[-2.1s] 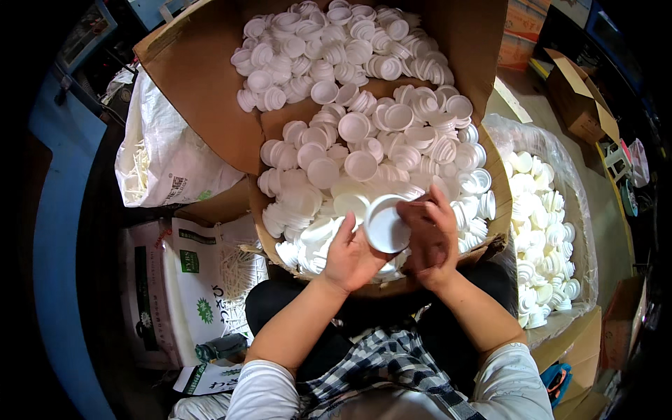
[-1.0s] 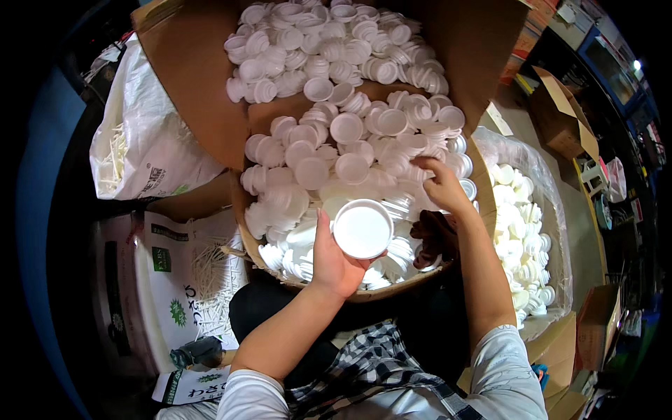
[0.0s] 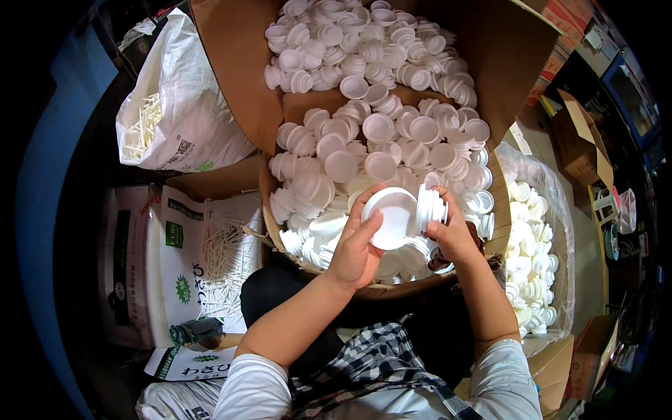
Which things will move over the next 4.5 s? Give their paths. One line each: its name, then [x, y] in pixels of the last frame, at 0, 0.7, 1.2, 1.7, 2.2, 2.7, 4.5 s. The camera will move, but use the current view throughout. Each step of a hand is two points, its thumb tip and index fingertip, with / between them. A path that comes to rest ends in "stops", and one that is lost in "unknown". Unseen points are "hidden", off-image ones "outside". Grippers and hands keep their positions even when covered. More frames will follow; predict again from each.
shallow white plastic lid: [391, 218] [373, 205] [384, 228] [386, 229] [388, 221] [410, 226] hidden
stepped white plastic cap: [430, 210] [450, 200] [430, 225] [404, 234] [398, 228] [416, 232] hidden
left hand: [379, 213]/[380, 184] [336, 186]/[369, 188] [340, 189]/[398, 201] [355, 197]/[404, 207] [404, 231]/[397, 204] [421, 247]/[408, 222] [353, 189]/[386, 190]
right hand: [428, 219]/[426, 190] [474, 214]/[455, 174] [429, 255]/[444, 209] [409, 261]/[416, 223] [408, 264]/[416, 215] [448, 209]/[421, 211] [436, 198]/[433, 179]

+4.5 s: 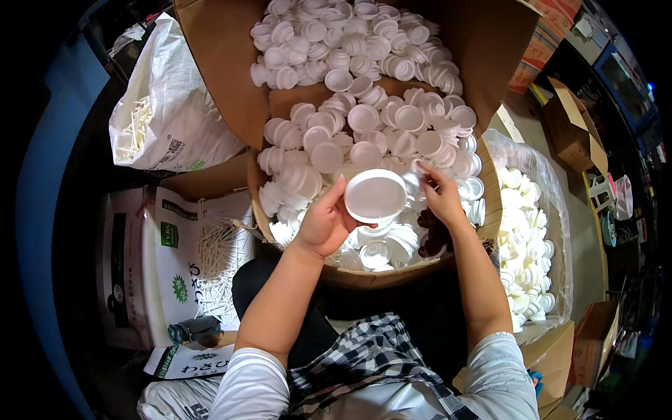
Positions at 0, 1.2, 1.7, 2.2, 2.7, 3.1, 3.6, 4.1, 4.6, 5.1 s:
shallow white plastic lid: [376, 196] [372, 201] [371, 216] [375, 219] [375, 218] [375, 210] [401, 214] [478, 170] [510, 234] hidden
stepped white plastic cap: hidden [426, 186] [403, 214] [391, 224] [391, 221] [393, 223] [406, 221] [479, 173] [510, 237] hidden
left hand: [334, 175]/[368, 175] [328, 173]/[374, 180] [326, 176]/[390, 195] [345, 179]/[397, 203] [346, 179]/[394, 202] [380, 201]/[396, 204] [409, 236]/[396, 213] [355, 189]/[349, 171] [345, 194]/[349, 177] [323, 173]/[318, 174]
right hand: [423, 184]/[418, 166] [442, 196]/[418, 169] [391, 243]/[414, 191] [381, 252]/[398, 200] [382, 248]/[398, 199] [386, 246]/[393, 195] [442, 188]/[409, 203] [495, 175]/[487, 172] [511, 240]/[509, 241] [516, 206]/[525, 207]

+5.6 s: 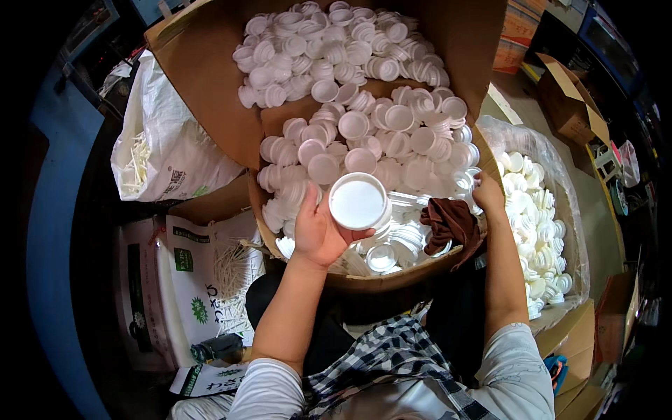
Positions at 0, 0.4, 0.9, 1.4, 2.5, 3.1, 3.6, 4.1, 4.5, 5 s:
shallow white plastic lid: [358, 202] [375, 202] [361, 213] [377, 203] [389, 213] [392, 207] [402, 214] [535, 262] hidden hidden
stepped white plastic cap: [467, 182] [414, 194] [423, 186] [410, 200] [406, 220] [403, 215] [404, 218] [535, 263] hidden hidden
left hand: [309, 184]/[356, 179] [347, 194]/[372, 180] [332, 197]/[356, 190] [359, 213]/[367, 197] [368, 205]/[388, 192] [399, 228]/[386, 197] [404, 232]/[392, 204] [393, 223]/[392, 209] [342, 165]/[345, 163] [347, 177]/[347, 174]
right hand: [478, 187]/[477, 177] [429, 215]/[416, 173] [427, 200]/[415, 177] [406, 217]/[414, 177] [393, 248]/[411, 203] [419, 224]/[414, 182] [421, 193]/[408, 196] [542, 270]/[544, 266] [547, 266]/[551, 272] [279, 383]/[270, 353]

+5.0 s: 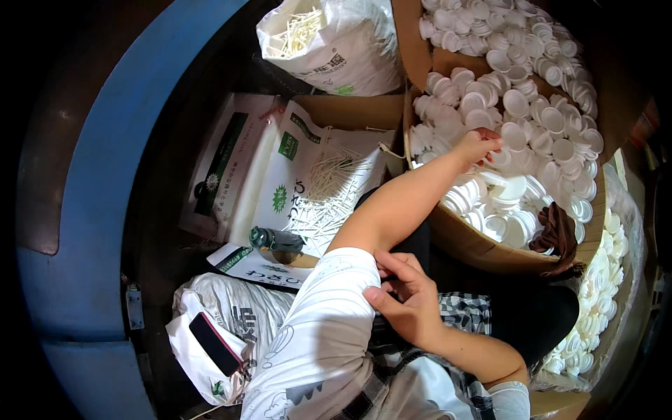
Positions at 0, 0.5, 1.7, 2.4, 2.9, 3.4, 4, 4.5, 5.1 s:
shallow white plastic lid: hidden hidden hidden hidden [493, 170] [504, 169] [518, 185] [523, 181] [522, 198]
stepped white plastic cap: hidden hidden hidden hidden hidden [523, 168] [542, 187] [549, 181] [546, 196]
left hand: [500, 142]/[498, 141] [506, 138]/[503, 134] [473, 107]/[474, 105] [500, 150]/[497, 140] [485, 174]/[492, 158] [508, 170]/[511, 163] [524, 182]/[530, 179] [521, 152]/[537, 172] [519, 163]/[535, 185]
right hand: [368, 293]/[375, 257] [365, 392]/[354, 383] [353, 348]/[343, 328] [366, 308]/[363, 285] [369, 315]/[368, 303] [358, 325]/[347, 308] [362, 321]/[352, 304] [371, 323]/[372, 310] [568, 199]/[546, 182]

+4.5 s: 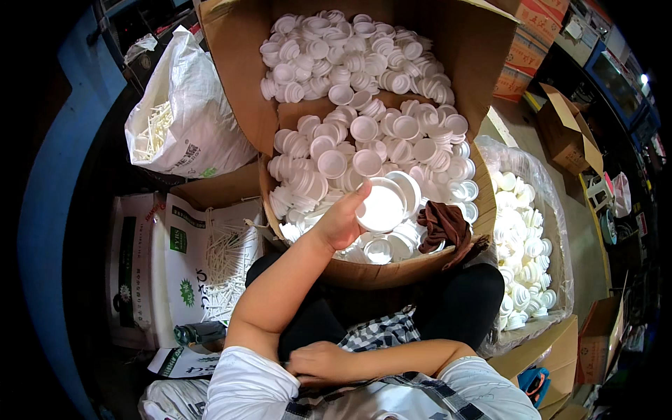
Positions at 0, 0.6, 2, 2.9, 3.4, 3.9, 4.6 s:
shallow white plastic lid: [379, 205] [385, 219] [387, 215] [390, 225] [402, 214] [407, 228] [511, 204]
stepped white plastic cap: [405, 192] [411, 205] [432, 218] [405, 227] [412, 223] [411, 235] [512, 204]
left hand: [366, 181]/[392, 189] [369, 190]/[395, 200] [358, 184]/[391, 199] [381, 201]/[400, 209] [403, 238]/[401, 204] [409, 247]/[404, 219] [382, 214]/[373, 196]
right hand: [298, 379]/[293, 368] [433, 198]/[407, 192] [426, 245]/[447, 203] [402, 253]/[412, 221] [424, 235]/[428, 195] [434, 211]/[415, 217] [518, 213]/[510, 210]

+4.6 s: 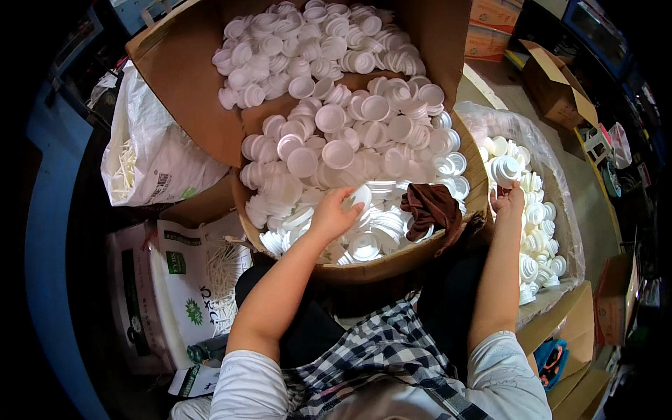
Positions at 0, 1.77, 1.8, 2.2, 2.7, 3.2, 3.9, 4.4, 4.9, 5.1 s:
shallow white plastic lid: [358, 199] [351, 201] [350, 201] [355, 194] [347, 187] [353, 183] [354, 185] [354, 186] [366, 190] [372, 200]
stepped white plastic cap: hidden [367, 189] [368, 188] [390, 170] [380, 188] [367, 193] [365, 194] [366, 196] [377, 200] [379, 207]
left hand: [362, 205]/[351, 187] [343, 194]/[346, 186] [344, 193]/[348, 185] [326, 183]/[360, 180] [326, 186]/[350, 177] [338, 193]/[348, 175] [338, 192]/[350, 177] [338, 191]/[350, 178] [376, 215]/[363, 183] [384, 221]/[367, 191]
right hand: [515, 179]/[505, 176] [394, 172]/[383, 168] [390, 174]/[379, 170] [410, 159]/[378, 162] [381, 212]/[389, 164] [372, 219]/[378, 172] [375, 218]/[372, 175] [376, 219]/[371, 177] [392, 182]/[377, 165] [398, 174]/[378, 186]

